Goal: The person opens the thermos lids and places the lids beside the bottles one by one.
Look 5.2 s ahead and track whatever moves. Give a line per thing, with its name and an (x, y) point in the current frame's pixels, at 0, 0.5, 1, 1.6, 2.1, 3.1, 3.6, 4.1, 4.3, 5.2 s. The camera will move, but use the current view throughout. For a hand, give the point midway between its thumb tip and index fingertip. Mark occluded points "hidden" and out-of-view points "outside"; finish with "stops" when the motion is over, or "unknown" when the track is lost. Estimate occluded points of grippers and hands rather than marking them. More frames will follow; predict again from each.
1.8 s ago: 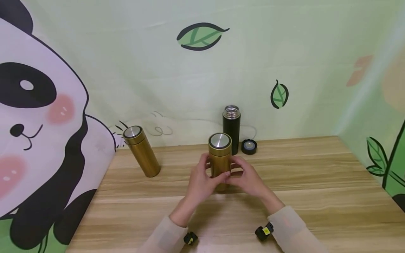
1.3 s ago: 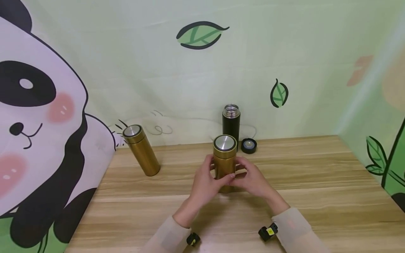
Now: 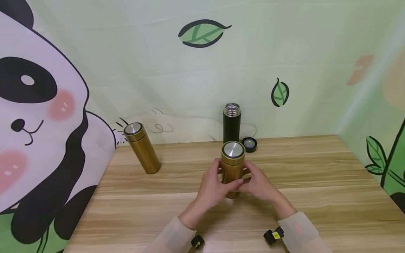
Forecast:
right hand: (228, 171) (230, 171) (229, 173) (235, 171) (235, 160) (221, 152) (220, 153) stops

